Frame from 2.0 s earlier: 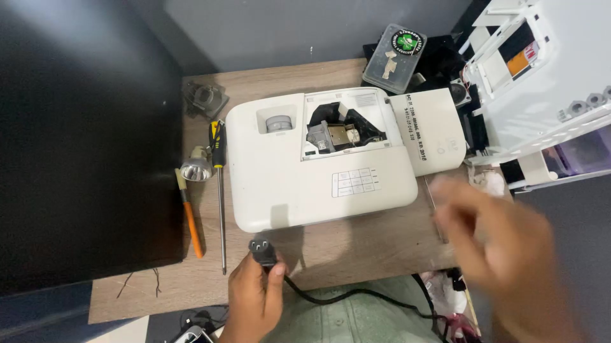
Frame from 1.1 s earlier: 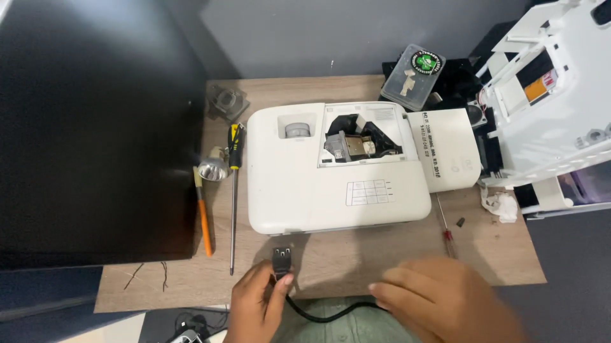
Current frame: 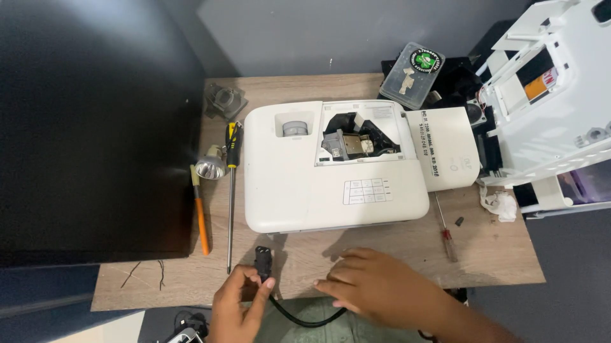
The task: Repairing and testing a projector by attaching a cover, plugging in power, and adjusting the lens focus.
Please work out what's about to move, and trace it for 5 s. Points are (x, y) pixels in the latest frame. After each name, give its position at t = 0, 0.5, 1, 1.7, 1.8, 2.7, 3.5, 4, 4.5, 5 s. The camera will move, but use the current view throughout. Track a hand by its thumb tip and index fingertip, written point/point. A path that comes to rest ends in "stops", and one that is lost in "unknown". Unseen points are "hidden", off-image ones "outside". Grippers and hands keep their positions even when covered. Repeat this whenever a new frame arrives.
black power cord with plug: (264, 263) (277, 262) (288, 255) (290, 252) stops
left hand: (269, 282)/(259, 285) (280, 281)/(267, 288) (292, 270)/(279, 273) (295, 266)/(282, 270) (296, 266)/(283, 269) (297, 266)/(284, 272) (297, 265)/(283, 270) (298, 260)/(282, 266) (298, 258)/(284, 269) (298, 259)/(285, 270)
right hand: (337, 305)/(316, 286) (338, 263)/(341, 255) (323, 241)/(325, 233) (314, 241)/(316, 224) (315, 238)/(317, 224) (317, 234)/(320, 220) (319, 236)/(323, 218) stops

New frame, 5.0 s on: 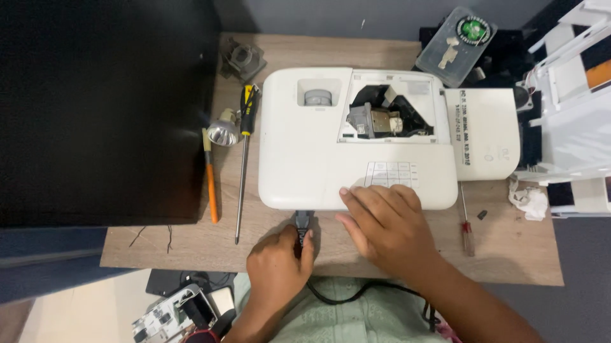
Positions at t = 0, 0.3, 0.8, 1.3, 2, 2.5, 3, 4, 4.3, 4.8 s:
black power cord with plug: (303, 225) (301, 225) (292, 231) (289, 214) (289, 214) (276, 228) (281, 226) (330, 174) (325, 174) (323, 179)
white ViewSonic lamp cover: (483, 133) (483, 133) (483, 133) (483, 133) (478, 132) (485, 128) (477, 150) (452, 219) stops
left hand: (309, 235)/(294, 244) (304, 240)/(292, 249) (304, 240)/(295, 234) (302, 224)/(292, 225) (299, 226)/(292, 225) (286, 236)/(281, 234) (291, 235)/(290, 230) (395, 206)/(354, 204) (397, 211)/(351, 203) (397, 210)/(350, 205)
right hand: (338, 213)/(344, 196) (400, 184)/(383, 192) (376, 212)/(373, 176) (374, 213)/(372, 177) (479, 131)/(518, 93) (507, 120)/(519, 93) unknown

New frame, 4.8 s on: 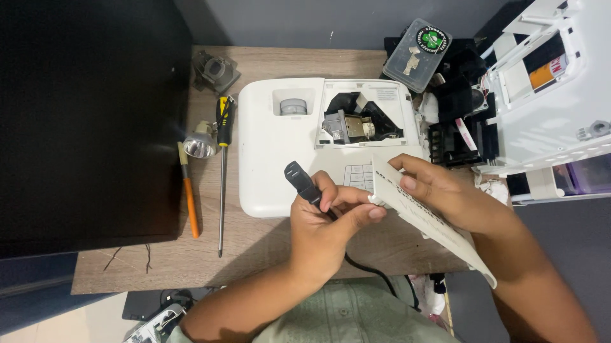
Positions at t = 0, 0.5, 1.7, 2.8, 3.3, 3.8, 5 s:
black power cord with plug: (305, 185) (302, 187) (264, 215) (237, 214) stops
white ViewSonic lamp cover: (427, 217) (422, 217) (367, 113) stops
left hand: (377, 210)/(332, 208) (375, 217)/(331, 210) (304, 231)/(288, 233) (256, 217)/(233, 178) stops
right hand: (402, 180)/(378, 177) (399, 182)/(377, 175) (347, 107)/(358, 74) (360, 122)/(344, 85) (387, 155)/(356, 90) (392, 149)/(361, 106) (389, 147)/(371, 90)

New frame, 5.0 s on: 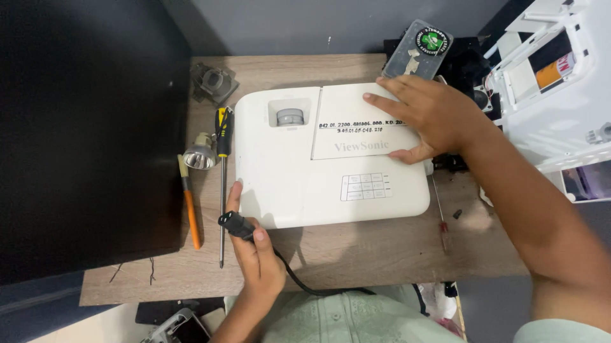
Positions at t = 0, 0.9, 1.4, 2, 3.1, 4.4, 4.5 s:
black power cord with plug: (238, 226) (239, 225) (238, 224) (239, 224) (240, 221) (294, 257) (294, 257)
left hand: (256, 229)/(231, 189) (256, 228)/(230, 188) (257, 227)/(231, 188) (258, 227)/(233, 188) (258, 224)/(233, 187) (254, 236)/(244, 249) (260, 239)/(249, 251)
right hand: (390, 153)/(369, 97) (391, 152)/(374, 99) (392, 151)/(372, 104) (389, 157)/(363, 112) (403, 154)/(375, 93) (407, 112)/(410, 94) (407, 111)/(410, 94)

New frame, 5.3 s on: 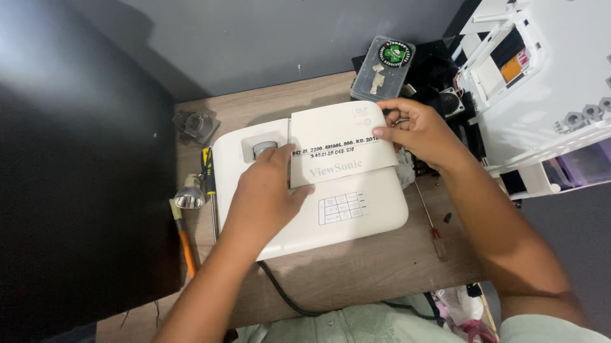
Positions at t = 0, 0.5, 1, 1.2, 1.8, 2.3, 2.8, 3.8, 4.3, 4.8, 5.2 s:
white ViewSonic lamp cover: (341, 143) (341, 144) (337, 145) (338, 144) (339, 146) (339, 146) (339, 140) (340, 119) (349, 117) (343, 128) (338, 142)
left hand: (301, 189)/(286, 149) (302, 186)/(284, 144) (304, 186)/(279, 142) (322, 190)/(298, 114) (320, 190)/(310, 113) (317, 188)/(311, 114) (320, 177)/(313, 116) (332, 141)/(319, 115) (325, 134)/(318, 113) (323, 152)/(317, 114) (320, 180)/(315, 121)
right hand: (374, 132)/(378, 105) (373, 133)/(374, 105) (367, 127)/(370, 105) (366, 122)/(369, 106) (381, 181)/(361, 118) (381, 179)/(365, 121) (382, 163)/(364, 118) (393, 119)/(368, 100) (432, 81)/(390, 93) (433, 85)/(395, 92) (394, 112)/(383, 104)

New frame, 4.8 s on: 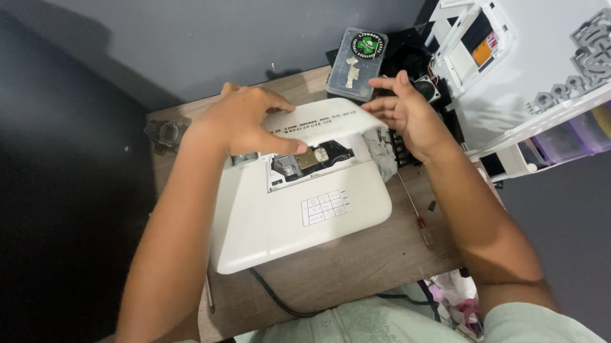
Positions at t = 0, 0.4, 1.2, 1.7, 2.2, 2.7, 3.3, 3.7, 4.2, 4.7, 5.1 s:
white ViewSonic lamp cover: (320, 123) (315, 138) (318, 141) (319, 142) (320, 142) (317, 143) (312, 141) (303, 142) (319, 140) (318, 136) (310, 115)
left hand: (300, 149)/(292, 110) (299, 178)/(291, 118) (294, 180)/(294, 118) (295, 188)/(296, 118) (298, 186)/(299, 120) (302, 182)/(296, 119) (247, 218)/(231, 186) (259, 225)/(232, 189) (263, 223)/(236, 186) (283, 149)/(249, 120) (256, 112)/(258, 107)
right hand: (406, 73)/(370, 82) (368, 103)/(358, 95) (346, 124)/(352, 99) (348, 118)/(351, 98) (349, 117)/(351, 98) (345, 153)/(319, 112) (352, 172)/(315, 129) (328, 159)/(299, 136) (335, 109)/(339, 93) (332, 75)/(343, 87) (343, 60)/(335, 75)

